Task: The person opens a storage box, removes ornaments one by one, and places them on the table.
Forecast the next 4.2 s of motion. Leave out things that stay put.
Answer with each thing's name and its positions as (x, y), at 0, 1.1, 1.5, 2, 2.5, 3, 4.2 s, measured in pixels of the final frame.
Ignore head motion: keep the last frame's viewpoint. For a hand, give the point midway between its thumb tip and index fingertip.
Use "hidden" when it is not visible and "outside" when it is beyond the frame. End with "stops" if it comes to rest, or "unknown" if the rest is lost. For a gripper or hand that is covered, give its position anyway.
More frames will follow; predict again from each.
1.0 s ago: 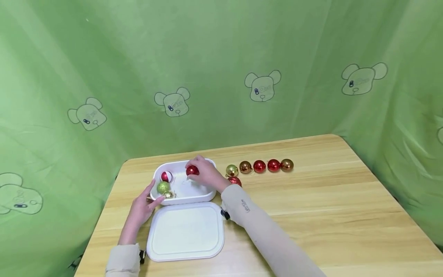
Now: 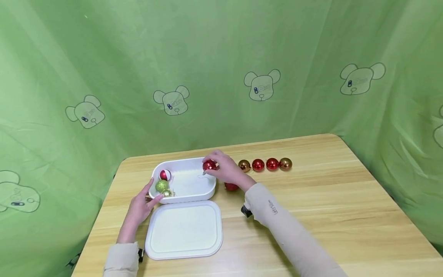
shiny red ball ornament: (209, 166) (244, 163) (251, 167) (250, 172) (249, 177) (248, 179) (245, 179)
right hand: (215, 167) (250, 162) (256, 166) (256, 171) stops

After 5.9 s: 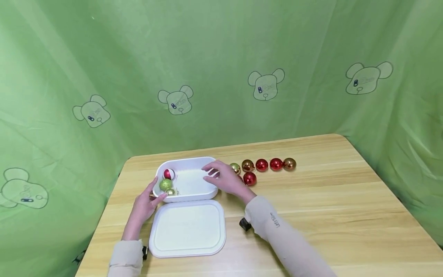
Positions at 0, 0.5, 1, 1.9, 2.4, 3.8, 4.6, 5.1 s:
shiny pale gold ball ornament: (171, 193) (171, 193) (171, 193) (171, 189) (173, 189) (179, 182) (199, 173) (219, 168)
right hand: (214, 173) (197, 179) (185, 183) (177, 188) (178, 191) (187, 182) (206, 172) (225, 167)

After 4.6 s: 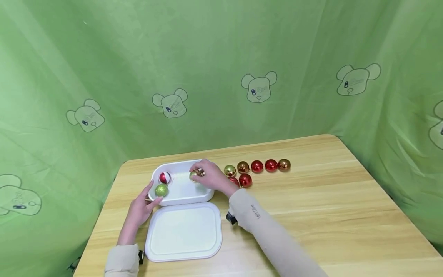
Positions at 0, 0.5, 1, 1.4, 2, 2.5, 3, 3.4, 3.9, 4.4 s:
shiny pale gold ball ornament: (195, 175) (214, 170) (239, 166) (249, 167) (256, 174) (257, 178) (257, 179) (263, 182) stops
right hand: (202, 174) (220, 168) (244, 164) (256, 164) (264, 169) (264, 173) (264, 174) (267, 172) (267, 169) (249, 167)

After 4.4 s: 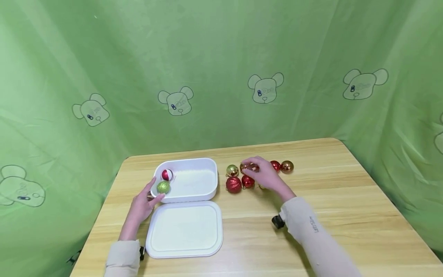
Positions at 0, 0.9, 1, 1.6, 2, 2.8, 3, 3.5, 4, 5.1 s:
green glitter ball ornament: (163, 187) (163, 187) (163, 187) (163, 187) (163, 189) (167, 190) (168, 190) (168, 189) (168, 188) (185, 180)
right hand: (253, 167) (210, 179) (205, 180) (181, 182) (173, 187) (176, 191) (176, 191) (177, 190) (177, 188) (193, 178)

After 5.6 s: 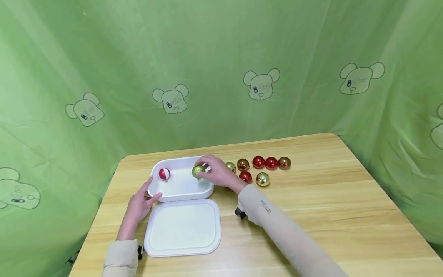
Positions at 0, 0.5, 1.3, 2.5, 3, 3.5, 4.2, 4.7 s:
green glitter ball ornament: (199, 172) (219, 169) (251, 163) (276, 169) (275, 173) (274, 176) stops
right hand: (207, 170) (227, 167) (260, 161) (285, 165) (283, 169) stops

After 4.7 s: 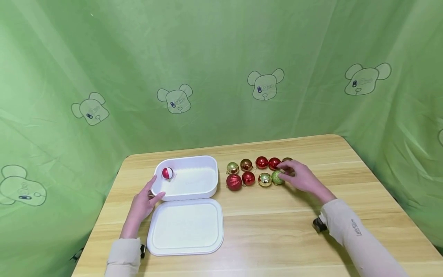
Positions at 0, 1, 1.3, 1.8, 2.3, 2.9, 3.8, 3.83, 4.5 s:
red and white ball ornament: (167, 173) (167, 173) (167, 173) (167, 173) (167, 173) (168, 175) (169, 185) (169, 185) (175, 182)
right hand: (288, 171) (258, 161) (241, 160) (210, 162) (185, 170) (178, 175) (177, 190) (177, 190) (185, 183)

